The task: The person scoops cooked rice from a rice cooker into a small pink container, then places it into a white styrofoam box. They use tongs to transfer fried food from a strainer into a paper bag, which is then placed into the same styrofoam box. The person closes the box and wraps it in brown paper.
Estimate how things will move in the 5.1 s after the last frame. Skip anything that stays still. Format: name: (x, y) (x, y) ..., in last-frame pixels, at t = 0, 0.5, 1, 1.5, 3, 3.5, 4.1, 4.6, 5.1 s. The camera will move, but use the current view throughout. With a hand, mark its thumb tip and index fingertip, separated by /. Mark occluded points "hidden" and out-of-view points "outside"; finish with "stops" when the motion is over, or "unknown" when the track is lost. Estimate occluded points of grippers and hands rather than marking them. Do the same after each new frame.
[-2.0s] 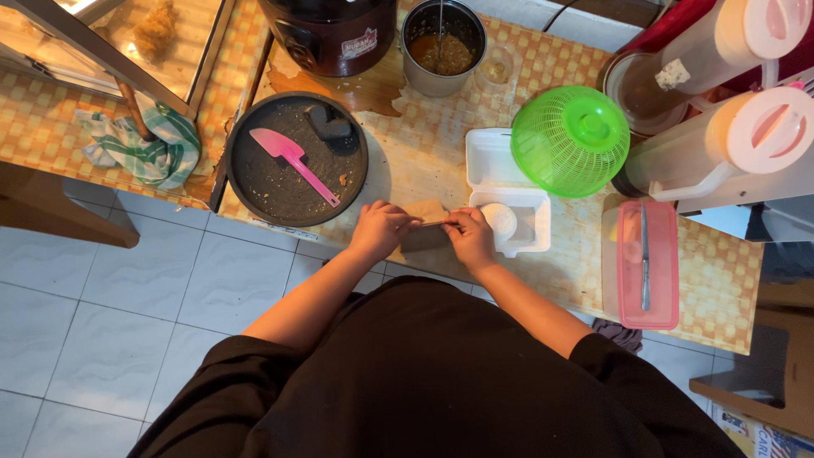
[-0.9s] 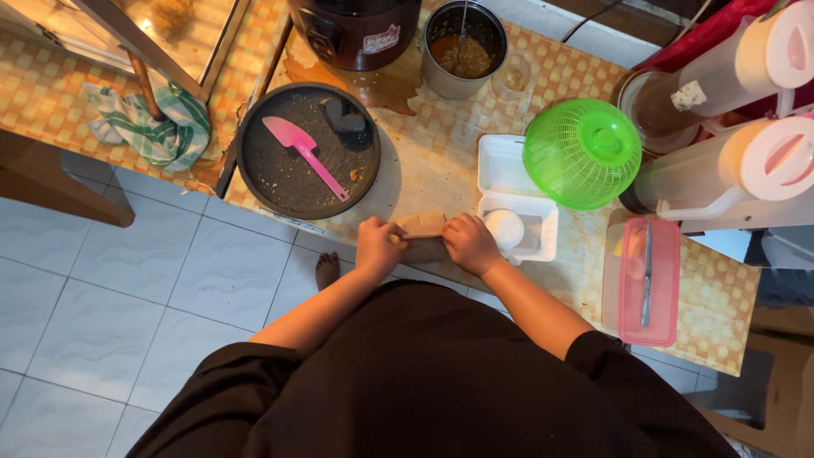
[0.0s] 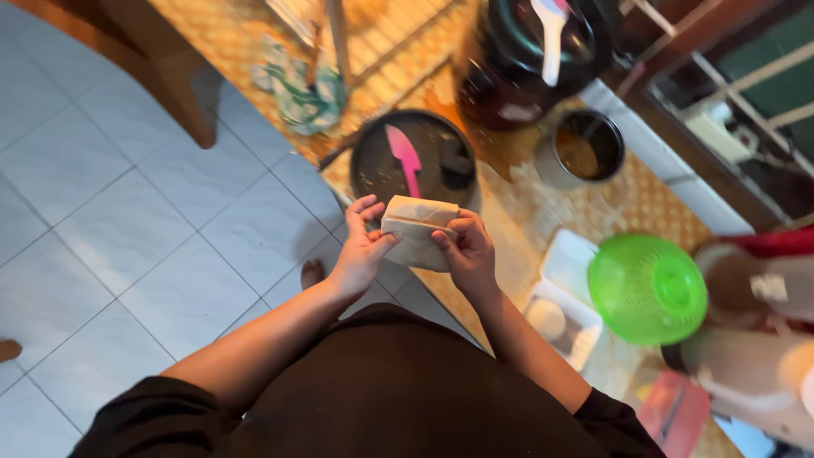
small folded brown paper bag: (418, 232) (180, 190) (89, 128) (32, 5) outside outside outside outside outside
left hand: (395, 237)/(377, 205) (157, 191)/(143, 157) (39, 112)/(61, 98) outside outside outside outside outside outside
right hand: (438, 236)/(448, 233) (188, 179)/(186, 143) (91, 101)/(103, 88) outside outside outside outside outside outside

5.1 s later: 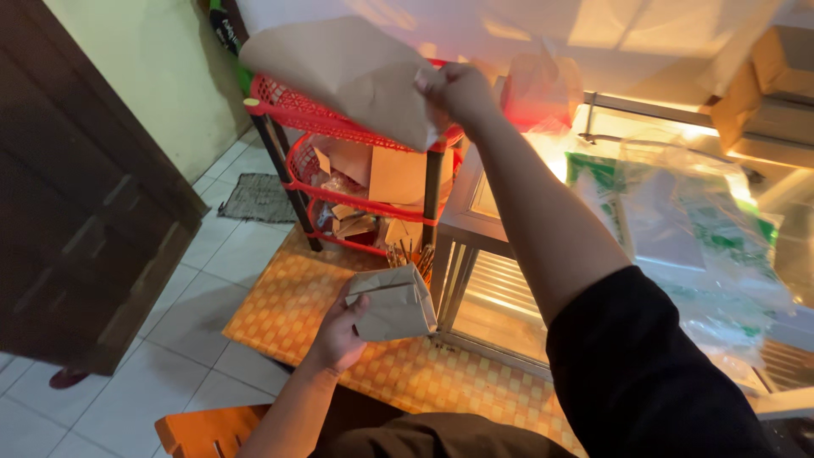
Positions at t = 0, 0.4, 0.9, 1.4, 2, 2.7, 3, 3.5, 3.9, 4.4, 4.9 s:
small folded brown paper bag: (392, 304) (399, 310) (525, 432) outside outside outside outside outside outside outside (387, 358)
large brown wrapping paper sheet: (346, 74) (396, 117) (591, 319) outside outside outside stops
left hand: (364, 294)/(371, 272) (370, 306)/(382, 273) (506, 411)/(519, 388) outside outside outside outside outside outside outside (343, 378)/(355, 365)
right hand: (420, 82)/(440, 87) (465, 163)/(456, 166) outside outside outside outside outside outside outside outside (400, 352)/(392, 341)

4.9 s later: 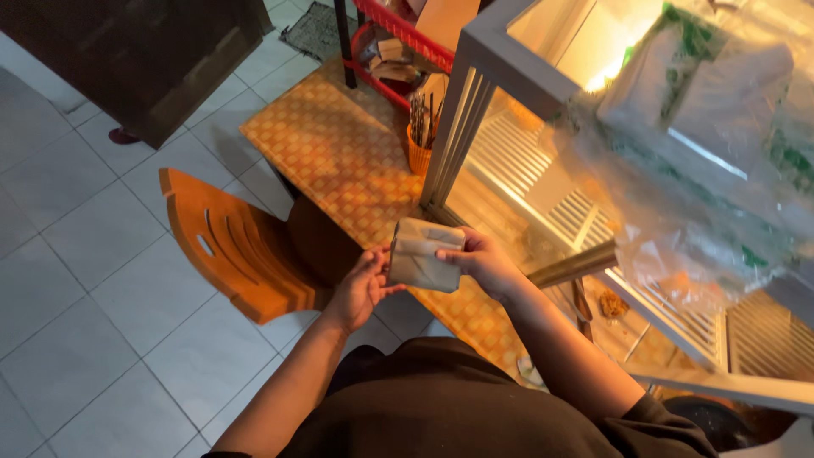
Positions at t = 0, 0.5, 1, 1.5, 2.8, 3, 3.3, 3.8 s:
small folded brown paper bag: (426, 254) (374, 152) (382, 144) (389, 145) outside outside outside outside
left hand: (377, 256)/(391, 249) (379, 42)/(382, 31) (387, 37)/(380, 34) (397, 22)/(393, 19) outside outside outside outside
right hand: (441, 253)/(436, 240) (397, 143)/(385, 144) (399, 143)/(398, 141) (405, 142)/(405, 141) outside outside outside outside

